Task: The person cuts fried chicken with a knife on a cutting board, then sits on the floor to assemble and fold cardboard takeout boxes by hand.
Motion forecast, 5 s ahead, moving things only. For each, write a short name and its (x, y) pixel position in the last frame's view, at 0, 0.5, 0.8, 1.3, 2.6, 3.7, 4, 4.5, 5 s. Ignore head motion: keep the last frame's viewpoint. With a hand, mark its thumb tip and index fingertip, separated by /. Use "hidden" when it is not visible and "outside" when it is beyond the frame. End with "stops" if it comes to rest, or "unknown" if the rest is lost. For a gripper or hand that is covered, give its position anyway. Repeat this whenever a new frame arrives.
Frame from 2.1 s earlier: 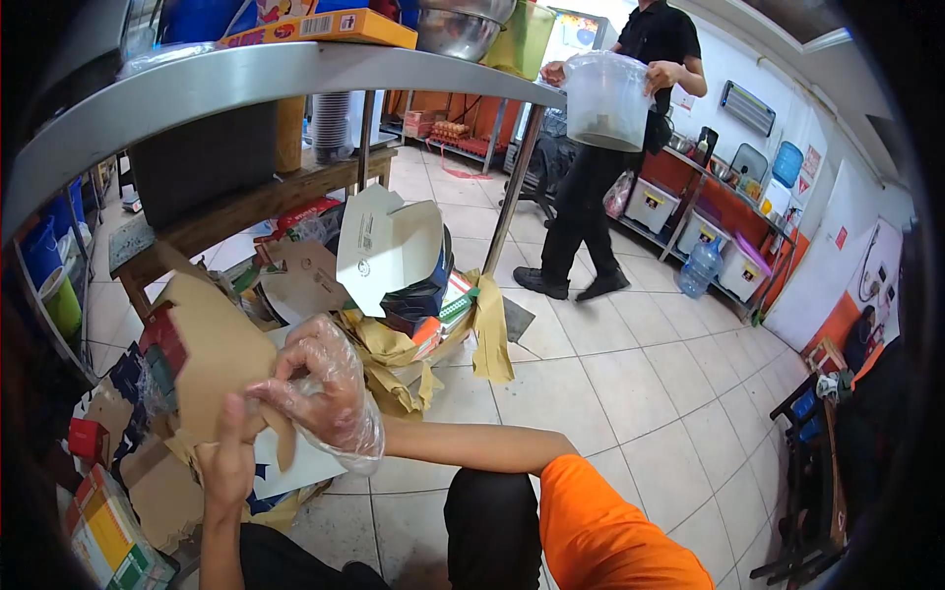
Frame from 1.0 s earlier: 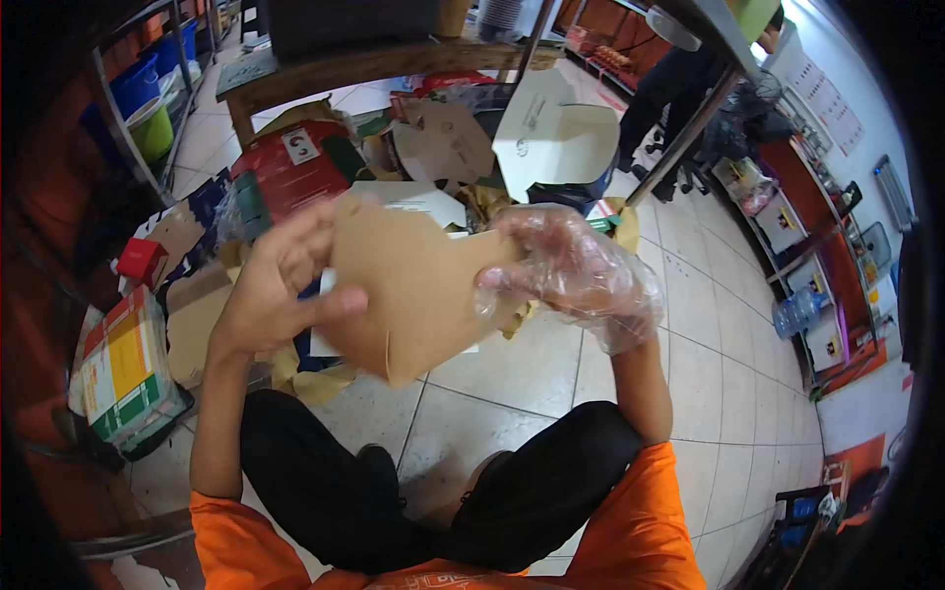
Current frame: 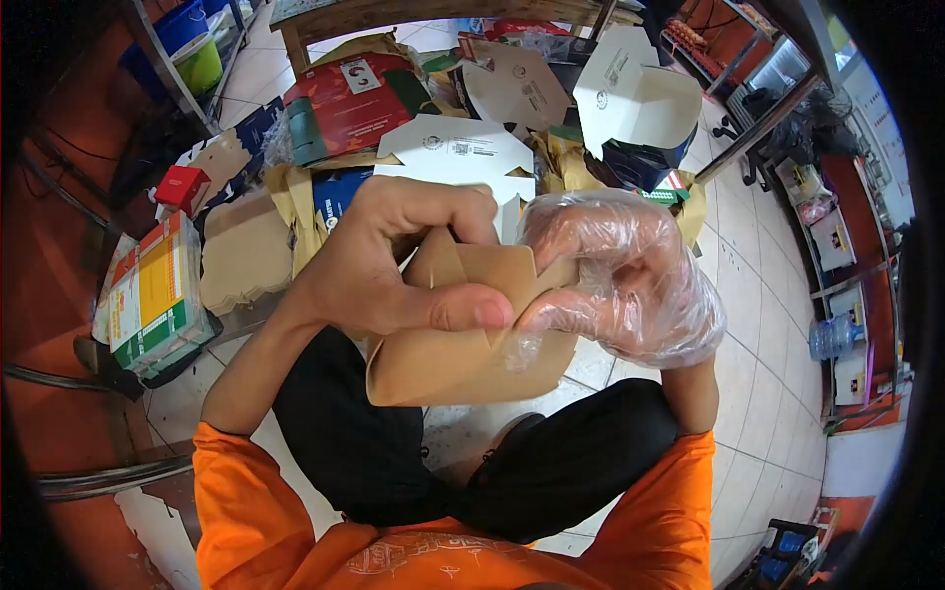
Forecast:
brown kraft takeout box: (465, 332) (441, 336) (441, 331) (446, 275) (430, 284) (441, 206) (439, 300) (443, 227) (425, 129)
left hand: (501, 335)/(462, 285) (481, 355)/(476, 305) (482, 340)/(452, 256) (424, 130)/(380, 127) (454, 210)/(417, 230) (349, 117)/(362, 85) (469, 340)/(417, 270) (415, 174)/(345, 127) (363, 109)/(419, 97)
right hand: (524, 306)/(519, 243) (527, 345)/(512, 285) (489, 323)/(483, 255) (487, 219)/(503, 192) (469, 377)/(466, 262) (546, 248)/(554, 210) (531, 310)/(525, 278) (459, 268)/(455, 204) (474, 238)/(498, 212)

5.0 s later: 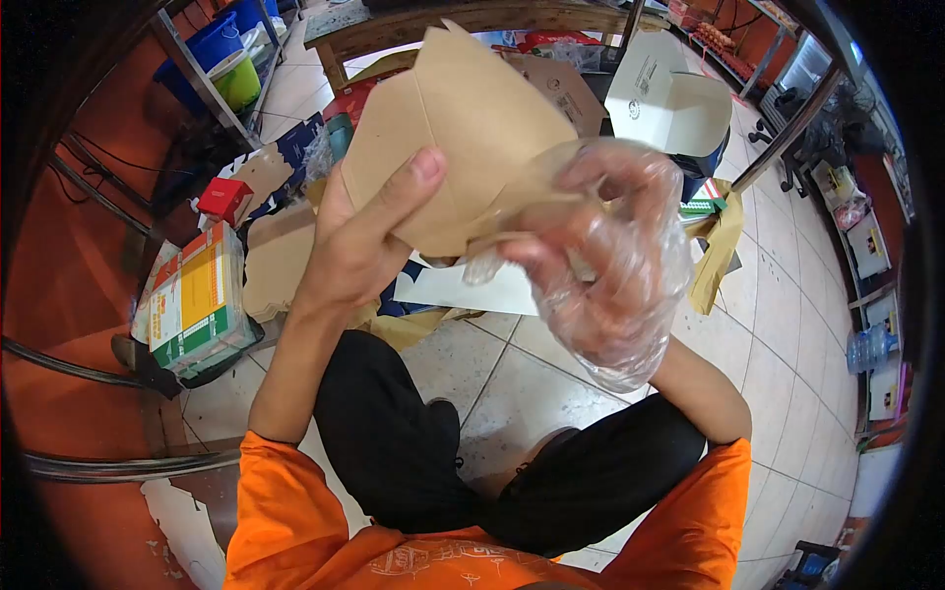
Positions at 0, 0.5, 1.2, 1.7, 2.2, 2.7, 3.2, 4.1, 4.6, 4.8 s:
brown kraft takeout box: (450, 147) (448, 125) (456, 190) (516, 284) (485, 339) (475, 269) (486, 254) (438, 318) (453, 295) (472, 282)
left hand: (390, 131)/(447, 117) (444, 171)/(448, 152) (521, 353)/(539, 237) (463, 278)/(464, 131) (501, 375)/(453, 306) (485, 213)/(415, 232) (485, 252)/(508, 194) (446, 252)/(474, 244) (507, 239)/(493, 200) (488, 316)/(513, 175)
right hand: (500, 252)/(523, 226) (505, 215)/(522, 204) (547, 180)/(573, 113) (603, 297)/(607, 241) (536, 386)/(525, 319) (496, 267)/(499, 226) (570, 198)/(568, 165) (493, 390)/(473, 235) (470, 396)/(503, 326) (502, 428)/(544, 344)

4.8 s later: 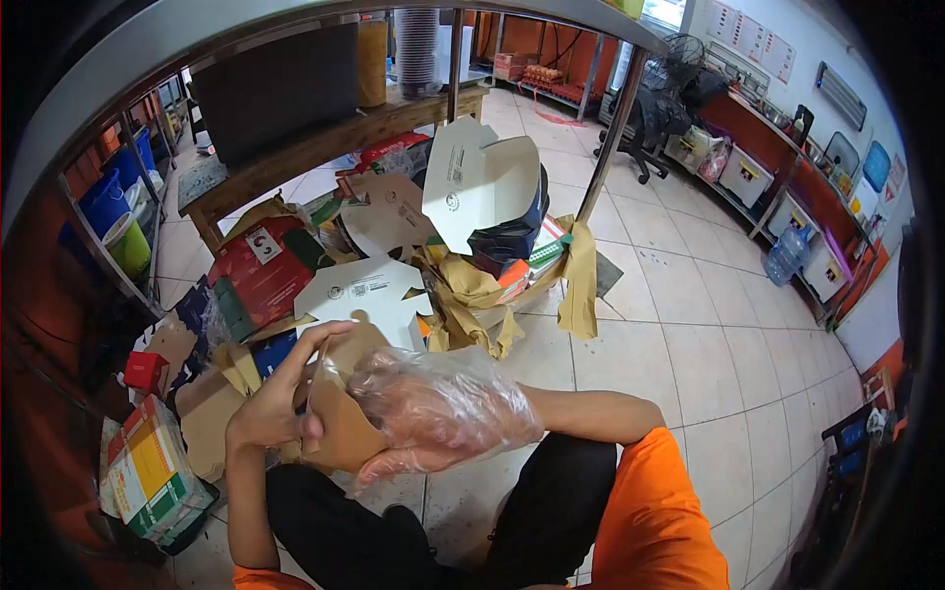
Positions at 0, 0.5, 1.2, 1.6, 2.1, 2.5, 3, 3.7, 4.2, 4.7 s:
brown kraft takeout box: (345, 406) (343, 383) (332, 305) (316, 310) (631, 114) (670, 16) (654, 20) hidden hidden hidden
blue and white printed takeout box: (366, 307) (366, 307) (366, 307) (366, 307) (366, 307) (366, 307) (366, 307) (363, 344) (318, 300) (318, 291)
left hand: (334, 429)/(338, 323) (364, 453)/(319, 328) (358, 412)/(241, 270) (350, 429)/(278, 308) (342, 322)/(328, 297) (391, 311)/(385, 296) (372, 319)/(371, 321) (415, 338)/(406, 346) (276, 268)/(286, 268) (288, 266)/(310, 262)
right hand: (375, 497)/(394, 434) (394, 448)/(400, 406) (403, 374)/(388, 355) (421, 367)/(388, 374) (656, 182)/(670, 153) (686, 17)/(687, 11) (726, 29)/(722, 23) (393, 356)/(389, 318) (389, 306)/(413, 341) (381, 395)/(359, 319)

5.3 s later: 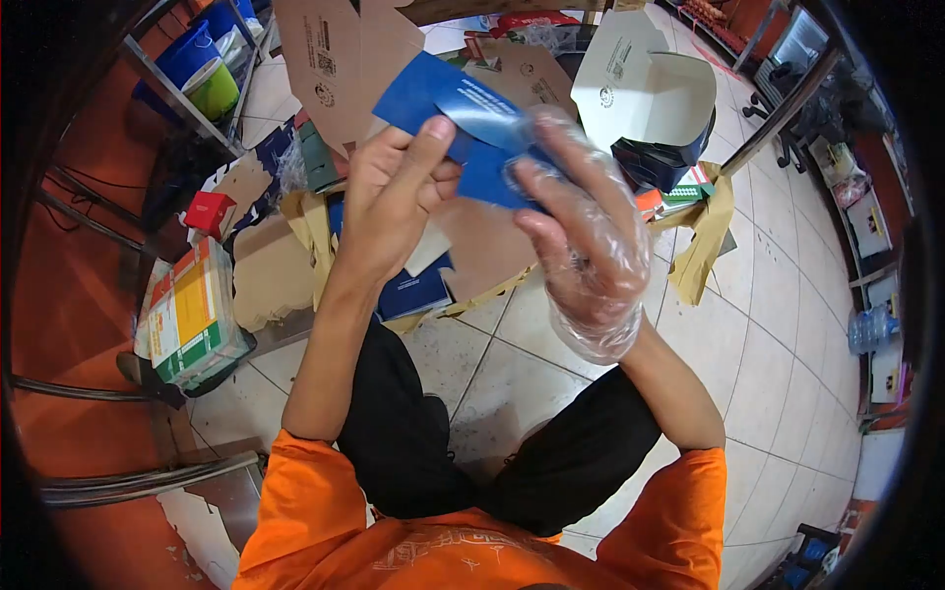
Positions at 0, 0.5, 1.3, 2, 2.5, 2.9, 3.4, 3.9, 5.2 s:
blue and white printed takeout box: (443, 147) (424, 148) (500, 219) (483, 235) (426, 197) (428, 199) (433, 231) (492, 235) (441, 238)
left hand: (430, 121)/(460, 127) (491, 191)/(515, 155) (435, 212)/(449, 167) (294, 203)/(392, 167) (355, 136)/(410, 130) (402, 158)/(442, 156) (400, 158)/(427, 155) (520, 154)/(517, 174) (447, 160)/(481, 141)
right hand: (502, 227)/(518, 168) (501, 212)/(516, 146) (519, 197)/(531, 173) (663, 139)/(621, 130) (522, 232)/(546, 169) (457, 293)/(516, 217) (462, 332)/(462, 239) (496, 267)/(517, 186) (518, 280)/(553, 202)

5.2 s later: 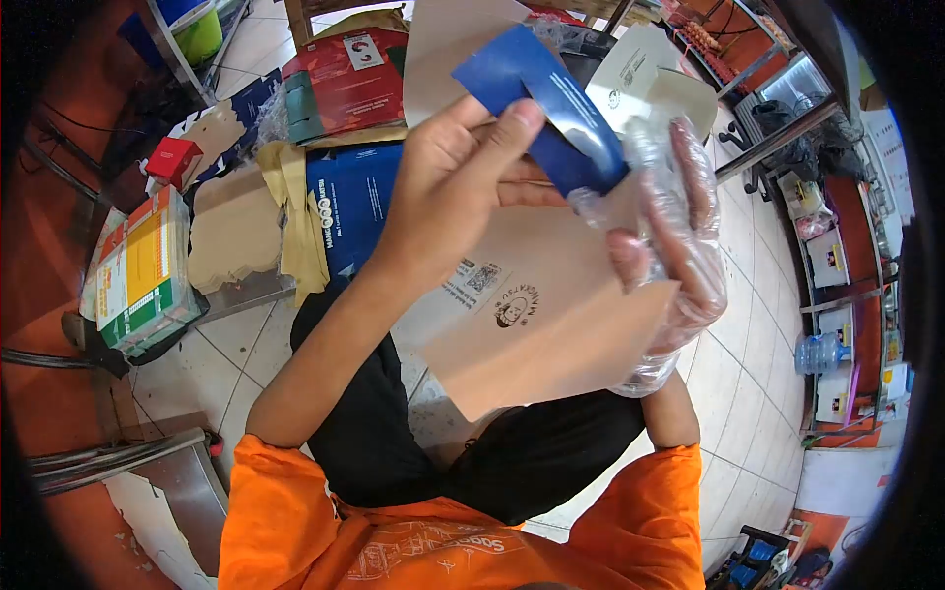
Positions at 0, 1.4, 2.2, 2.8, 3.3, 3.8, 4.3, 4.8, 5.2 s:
blue and white printed takeout box: (532, 184) (511, 139) (396, 138) (370, 116) (350, 62) stops
blue and white printed takeout box: (362, 206) (362, 206) (362, 206) (362, 206) (362, 206) (362, 206) (362, 206) (433, 217) (415, 129)
left hand: (530, 112)/(554, 105) (510, 263)/(525, 158) (353, 180)/(372, 92) (347, 178)/(371, 123) (518, 204)/(494, 172) (577, 275)/(557, 267) (411, 278)/(408, 223) (402, 227)/(405, 217) (350, 68)/(325, 56)
right hand: (585, 244)/(631, 176) (524, 180)/(518, 143) (660, 136)/(625, 189) (517, 252)/(523, 180) (567, 129)/(617, 129) (585, 124)/(520, 161) (531, 155)/(516, 144) (577, 136)/(536, 141) (640, 134)/(599, 124)

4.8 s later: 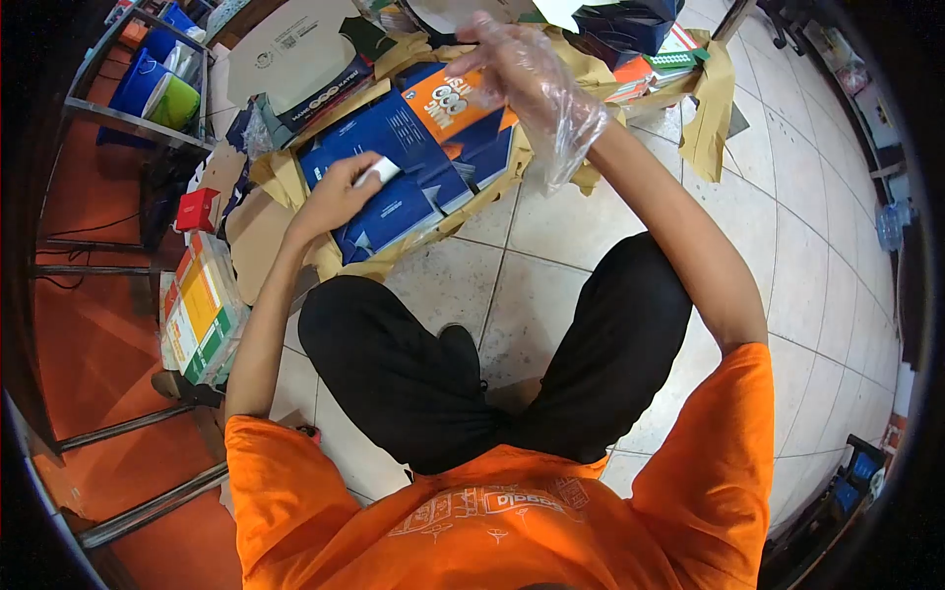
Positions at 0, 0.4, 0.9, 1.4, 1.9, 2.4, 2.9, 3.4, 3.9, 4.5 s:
blue and white printed takeout box: (406, 159) (294, 102) (526, 24) (358, 72) (413, 73) (410, 77) (380, 74) (325, 111) (326, 89) (319, 84)
left hand: (382, 181)/(385, 170) (177, 109)/(182, 103) (388, 166)/(367, 100) (261, 107)/(239, 121) (354, 58)/(324, 60) (319, 39)/(309, 25) (304, 52)/(320, 39) (261, 71)/(312, 46) (260, 76)/(303, 53) (253, 84)/(290, 64)
right hand: (475, 12)/(460, 41) outside (474, 35)/(471, 26) (408, 108)/(421, 78) (440, 16)/(452, 13) (359, 84)/(373, 39) (462, 22)/outside (387, 68)/(362, 42) (362, 133)/(330, 93) (382, 115)/(304, 79)

